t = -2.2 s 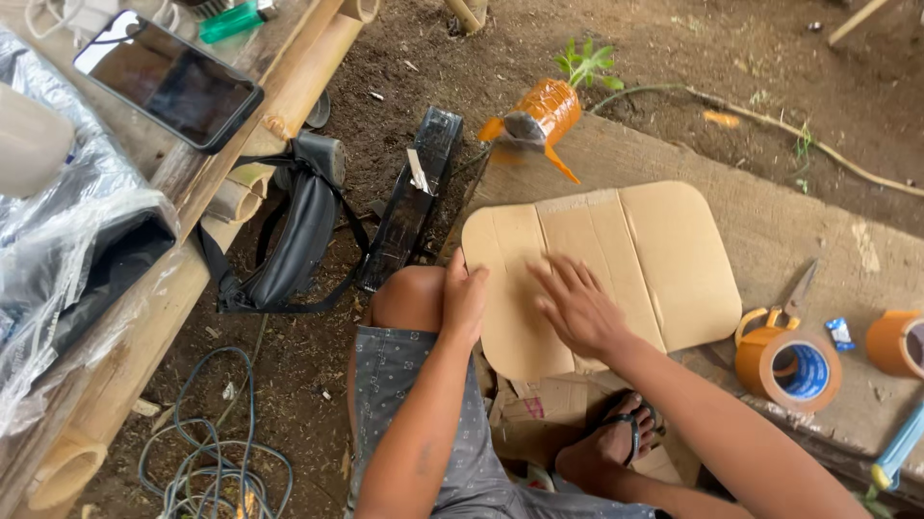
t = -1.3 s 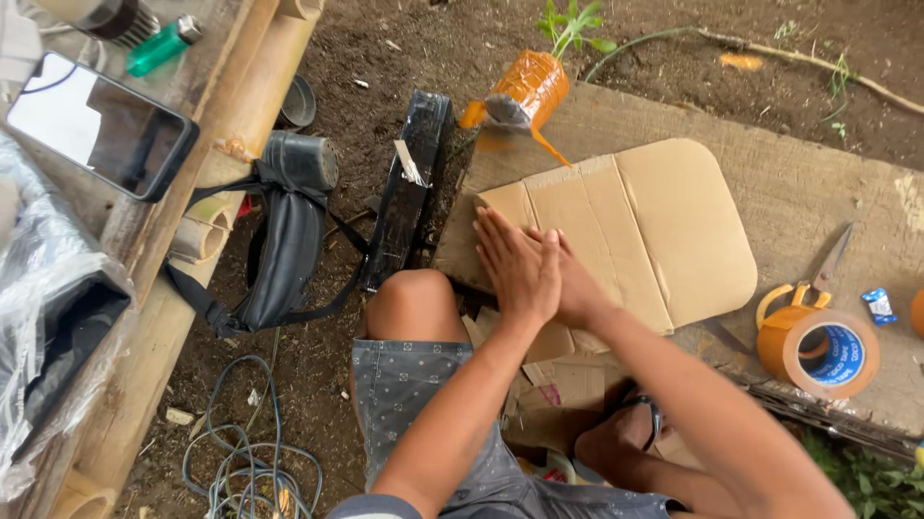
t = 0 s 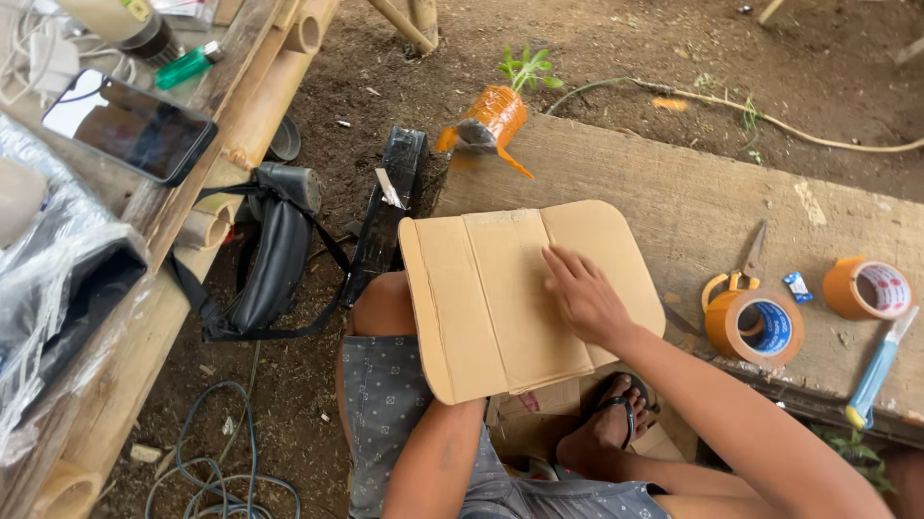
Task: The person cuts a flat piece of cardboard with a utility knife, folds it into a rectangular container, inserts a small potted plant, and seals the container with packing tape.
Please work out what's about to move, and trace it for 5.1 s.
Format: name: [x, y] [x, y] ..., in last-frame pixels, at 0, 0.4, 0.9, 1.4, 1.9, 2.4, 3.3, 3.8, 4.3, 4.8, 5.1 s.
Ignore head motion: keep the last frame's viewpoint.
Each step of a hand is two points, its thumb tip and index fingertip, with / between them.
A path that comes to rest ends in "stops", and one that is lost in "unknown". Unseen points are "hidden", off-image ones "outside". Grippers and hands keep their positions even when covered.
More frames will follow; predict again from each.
creased cardboard sheet with rounded corners: [525, 300] [543, 293] [601, 272] [597, 270] [525, 288] [505, 287] [513, 282] [524, 279] stops
small dark knife blade: [676, 319] [676, 319] hidden hidden hidden hidden [628, 292] [619, 268] [568, 198] stops
left hand: [463, 268]/[504, 249] [464, 262]/[511, 242] [590, 246]/[540, 215] [586, 239]/[542, 211] [423, 276]/[379, 237] [594, 367]/[585, 283] [583, 360]/[581, 294] [590, 288]/[569, 228] [584, 291]/[554, 230] [575, 295]/[554, 235] [574, 295]/[552, 235]
right hand: [547, 287]/[544, 251] [534, 282]/[529, 247] [569, 251]/[562, 227] [673, 261]/[670, 249] [640, 298]/[632, 287] [667, 314]/[675, 300] [628, 300]/[639, 294] [623, 273]/[624, 286] [571, 200]/[576, 211] stops

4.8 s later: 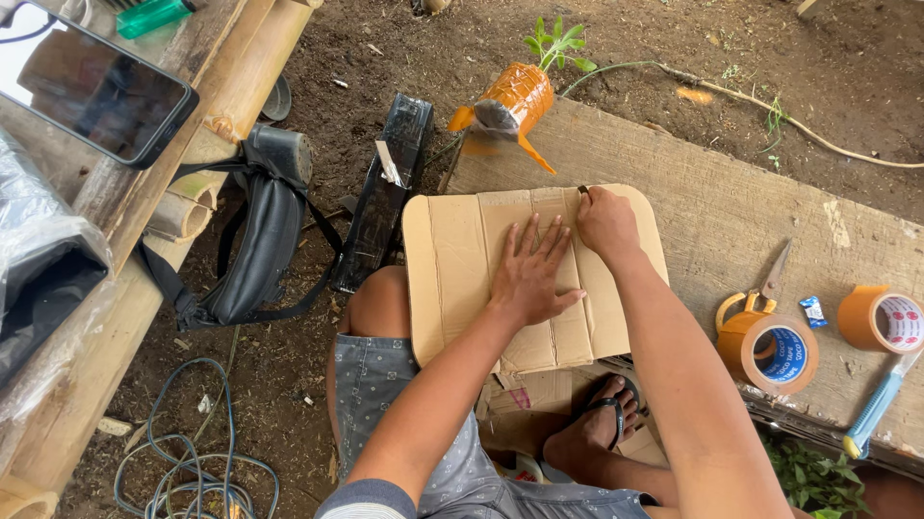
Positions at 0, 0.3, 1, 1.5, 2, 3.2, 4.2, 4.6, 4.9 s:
small dark knife blade: [583, 190] [582, 190] [584, 194] [590, 230] [598, 264] hidden [706, 278] stops
left hand: [583, 294]/[566, 228] [581, 294]/[564, 228] [583, 290]/[565, 224] [581, 291]/[565, 225] [579, 289]/[565, 223] [588, 281]/[580, 225] [597, 289]/[588, 236] [598, 282]/[593, 230] [606, 312]/[592, 229]
right hand: [585, 194]/[587, 206] [585, 195]/[586, 204] [582, 196]/[587, 209] [588, 228]/[591, 242] [594, 262]/[599, 276] [646, 385]/[645, 388] [597, 262]/[682, 233] [604, 257]/[673, 218] [641, 278]/[661, 236]

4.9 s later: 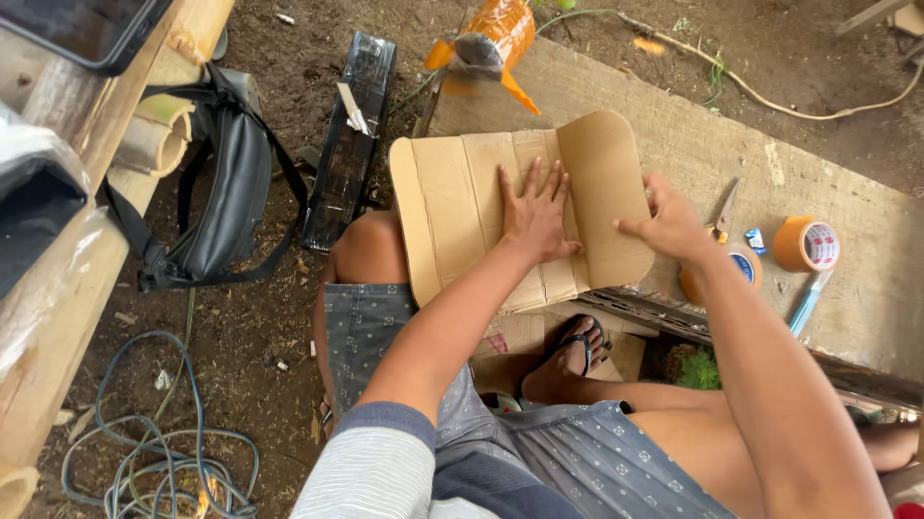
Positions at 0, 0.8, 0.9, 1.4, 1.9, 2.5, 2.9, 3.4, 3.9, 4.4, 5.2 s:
creased cardboard sheet with rounded corners: [520, 216] [487, 220] [482, 225] [482, 231] [482, 231] [554, 297] [522, 298] [493, 302] [497, 303] [532, 269] [477, 234]
small dark knife blade: [676, 213] [676, 213] [676, 213] [676, 213] [676, 213] [676, 213] [676, 213] [676, 213] [676, 213] [669, 208] [659, 202]
left hand: [580, 254]/[565, 174] [530, 223]/[527, 217] [572, 189]/[567, 189] [555, 186]/[554, 165] [556, 201]/[563, 180] [658, 154]/[612, 180] [616, 181]/[582, 194] [519, 157]/[481, 181] [489, 285]/[537, 223] [498, 237]/[478, 187] [577, 273]/[573, 191]
right hand: [614, 218]/[630, 179] [575, 233]/[579, 173] [569, 233]/[571, 185] [528, 239]/[536, 203] [560, 259]/[569, 255] [686, 175]/[674, 218] [632, 183]/[627, 221] [596, 208]/[601, 245] [551, 255]/[565, 210] [636, 201]/[637, 188] [643, 210]/[657, 185]

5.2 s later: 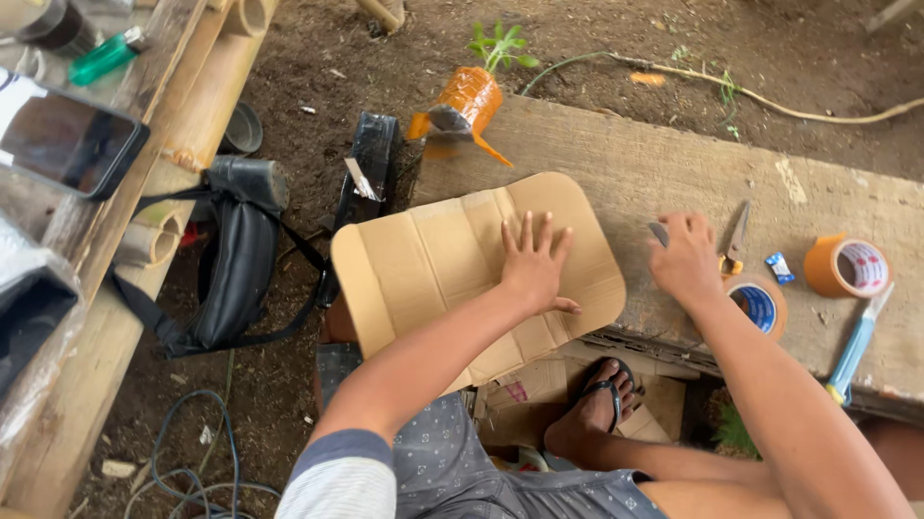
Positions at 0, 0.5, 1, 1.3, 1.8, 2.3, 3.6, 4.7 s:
small dark knife blade: [660, 234] [669, 236] [568, 178] [560, 177] [556, 175] [562, 175] [587, 222] [622, 288]
left hand: [581, 314]/[569, 230] [583, 314]/[574, 229] [584, 319]/[559, 221] [584, 304]/[531, 218] [570, 312]/[530, 218] [576, 315]/[546, 220] [574, 310]/[543, 213] [578, 306]/[547, 210]
right hand: [649, 242]/[661, 215] [671, 256]/[683, 241] [568, 179]/[571, 197] [562, 182]/[570, 189] [559, 181]/[566, 188] [565, 180]/[572, 190] [588, 228]/[595, 232] [625, 292]/[632, 298]

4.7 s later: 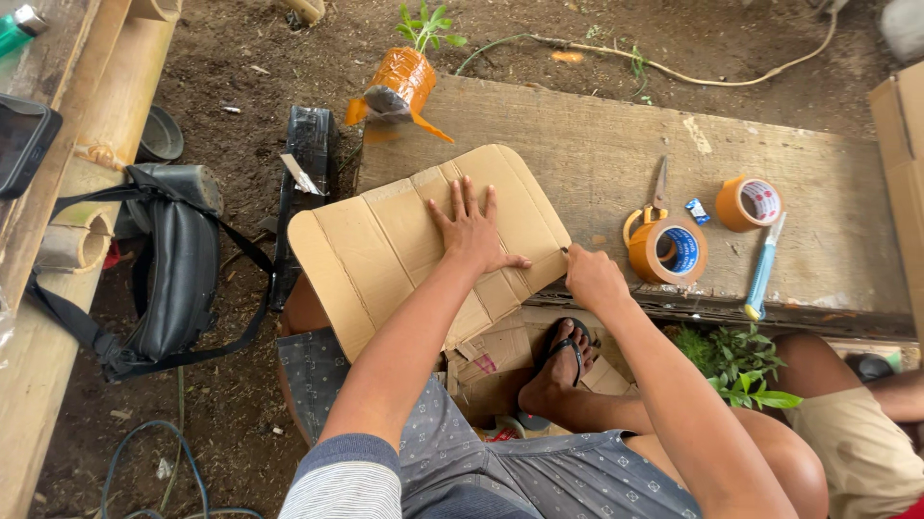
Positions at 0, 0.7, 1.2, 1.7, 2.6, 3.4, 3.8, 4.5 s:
creased cardboard sheet with rounded corners: [429, 249] [433, 291] [469, 315] [468, 341] [490, 363] [510, 382] [541, 392] [542, 375]
small dark knife blade: [566, 251] [587, 193] [597, 203] stops
left hand: [528, 273]/[488, 186] [454, 185]/[454, 188] [401, 227]/[393, 229] [478, 208]/[489, 201] [427, 242]/[441, 236] [504, 291]/[510, 312] [500, 345]/[511, 322] [502, 290]/[497, 294]
right hand: [569, 256]/[576, 261] [581, 201]/[594, 189] [529, 208]/[530, 189] [527, 224]/[525, 205] [552, 264]/[559, 249] [590, 276]/[557, 265] [555, 322]/[530, 306] [578, 269]/[569, 262]

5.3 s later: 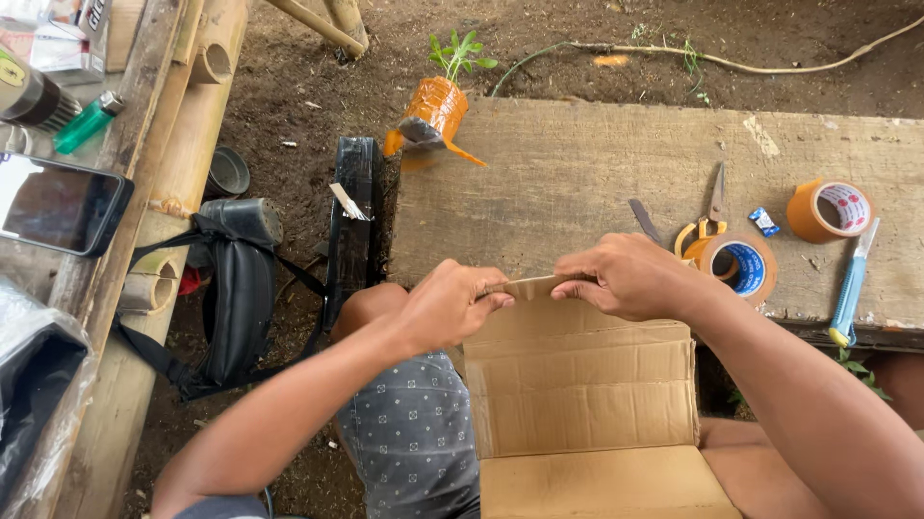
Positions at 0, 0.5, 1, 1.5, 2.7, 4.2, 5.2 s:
creased cardboard sheet with rounded corners: [580, 404] [580, 402] [549, 407] [546, 407] [590, 227] [514, 197] [530, 190]
small plant in orange-taped pot: [433, 114] [433, 114] [433, 114] [433, 114] [433, 114] [534, 242] [500, 245]
left hand: [509, 300]/[508, 296] [505, 302]/[517, 296] [466, 309]/[481, 302] [557, 315]/[540, 312] [423, 258]/[423, 255] [421, 244]/[422, 223] [422, 232]/[439, 221]
right hand: [562, 294]/[568, 289] [535, 302]/[548, 295] [622, 294]/[608, 302] [602, 296]/[594, 291] [739, 209]/[728, 208] [541, 245]/[535, 217] [495, 246]/[522, 216]

